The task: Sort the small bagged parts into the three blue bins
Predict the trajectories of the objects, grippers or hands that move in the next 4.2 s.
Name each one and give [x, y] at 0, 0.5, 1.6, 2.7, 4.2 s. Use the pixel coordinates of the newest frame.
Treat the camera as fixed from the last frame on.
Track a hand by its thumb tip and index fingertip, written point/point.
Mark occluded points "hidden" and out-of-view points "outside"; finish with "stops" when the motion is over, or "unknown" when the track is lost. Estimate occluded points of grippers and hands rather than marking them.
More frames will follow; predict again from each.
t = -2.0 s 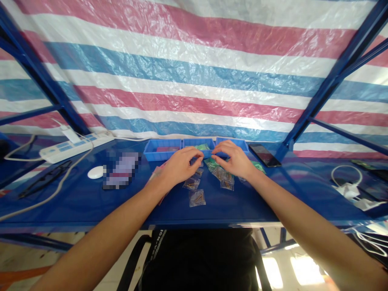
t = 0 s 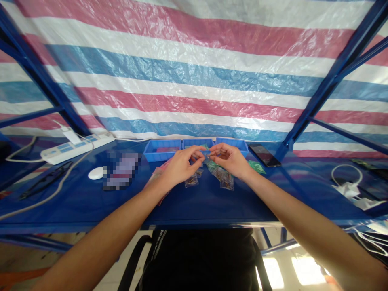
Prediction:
left hand: [204, 160]/[207, 152] [206, 160]/[209, 153] [206, 159]/[207, 149] [208, 161]/[208, 147] [196, 164]/[201, 163]
right hand: [211, 159]/[211, 152] [209, 163]/[208, 155] [209, 159]/[211, 152] [212, 153]/[212, 147] [220, 150]/[220, 151]

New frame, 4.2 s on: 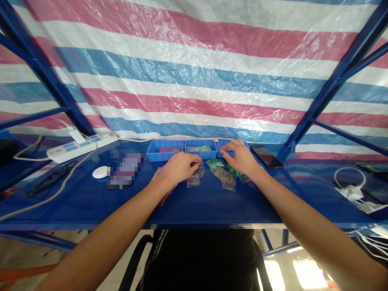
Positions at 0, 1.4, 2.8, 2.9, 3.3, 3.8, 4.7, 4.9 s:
small clear bag of parts: [199, 171] [208, 161] [208, 155] [211, 158] [210, 155] [207, 152] [226, 149] [226, 149]
left hand: [198, 164]/[203, 163] [207, 166]/[211, 155] [209, 162]/[212, 148] [209, 165]/[215, 153] [206, 156]/[209, 153] [207, 156]/[207, 147] [202, 170]/[205, 165] [200, 167]/[205, 165]
right hand: [222, 151]/[222, 152] [210, 167]/[210, 158] [215, 153]/[214, 157] [217, 152]/[215, 156] [217, 149]/[214, 158] [214, 156]/[213, 158] [227, 148]/[228, 150] [226, 148]/[226, 150]

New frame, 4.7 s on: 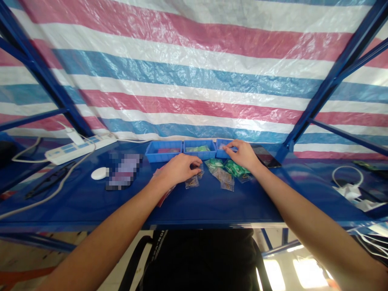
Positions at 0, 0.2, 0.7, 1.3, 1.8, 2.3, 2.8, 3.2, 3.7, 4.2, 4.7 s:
small clear bag of parts: [199, 174] [199, 174] [199, 170] [205, 158] [205, 159] [204, 157] [204, 159] [204, 157] [205, 158] [206, 160] [209, 161]
left hand: [201, 170]/[204, 166] [199, 167]/[204, 165] [200, 169]/[205, 163] [207, 160]/[208, 151] [204, 164]/[208, 152] [203, 160]/[206, 148] [205, 160]/[205, 146] [206, 159]/[204, 149] [206, 158]/[206, 154] [206, 163]/[207, 155] [210, 165]/[212, 154]
right hand: [225, 148]/[227, 151] [224, 148]/[224, 150] [214, 156]/[216, 160] [209, 163]/[208, 155] [207, 164]/[208, 160] [207, 163]/[209, 162] [208, 161]/[209, 162] [208, 163]/[209, 163] [207, 163]/[209, 163] [207, 166]/[210, 164] [210, 168]/[215, 163]

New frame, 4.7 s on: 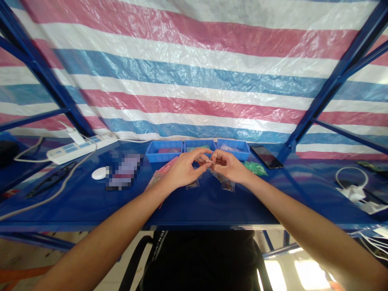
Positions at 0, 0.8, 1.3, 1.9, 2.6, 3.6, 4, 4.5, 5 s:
small clear bag of parts: [209, 161] [209, 161] [212, 159] [208, 153] [206, 151] [225, 149] hidden hidden hidden
small clear bag of parts: hidden hidden hidden hidden hidden [198, 173] [197, 171] [204, 166] [208, 161]
left hand: [210, 165]/[213, 154] [209, 166]/[213, 152] [209, 164]/[214, 155] [209, 162]/[209, 144] [206, 156]/[206, 147] [206, 177]/[206, 168] [202, 172]/[206, 169] [204, 167]/[211, 167] [205, 159]/[210, 158]
right hand: [211, 169]/[216, 164] [210, 167]/[217, 164] [215, 156]/[215, 151] [213, 155]/[214, 160] [211, 158]/[210, 150] [227, 148]/[227, 144] [223, 150]/[222, 146] [217, 155]/[214, 149] [207, 171]/[207, 161]

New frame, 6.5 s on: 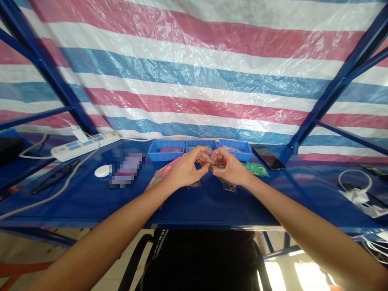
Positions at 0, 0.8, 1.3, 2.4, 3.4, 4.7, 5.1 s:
small clear bag of parts: [211, 162] [213, 160] [210, 160] [226, 147] [230, 150] stops
left hand: [209, 167]/[212, 156] [211, 168]/[216, 158] [207, 161]/[209, 160] [202, 156]/[206, 149] [197, 152]/[197, 154] [190, 167]/[193, 162] [189, 166]/[192, 164]
right hand: [212, 171]/[212, 161] [214, 163]/[213, 150] [212, 161]/[209, 157] [234, 147]/[231, 146] [207, 173]/[204, 170] [211, 167]/[210, 167] [212, 168]/[210, 166]

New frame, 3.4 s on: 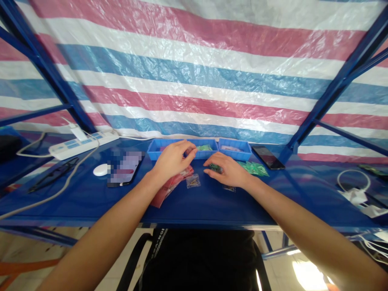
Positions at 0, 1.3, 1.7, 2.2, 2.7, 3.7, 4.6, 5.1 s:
pink bag of parts: [184, 172] [183, 168] [183, 167] [191, 164] [199, 173] [203, 155] [208, 153] [208, 155]
left hand: [197, 151]/[197, 153] [190, 166]/[192, 161] [188, 165]/[192, 163] [201, 153]/[199, 151] [204, 160]/[206, 155] [206, 160]/[203, 141] [204, 154]/[201, 144] [204, 153]/[201, 142]
right hand: [207, 172]/[204, 169] [211, 167]/[210, 166] [212, 167]/[210, 165] [210, 166]/[205, 156] [212, 167]/[203, 164] [215, 155]/[215, 145] [213, 158]/[214, 156] [214, 156]/[214, 156]

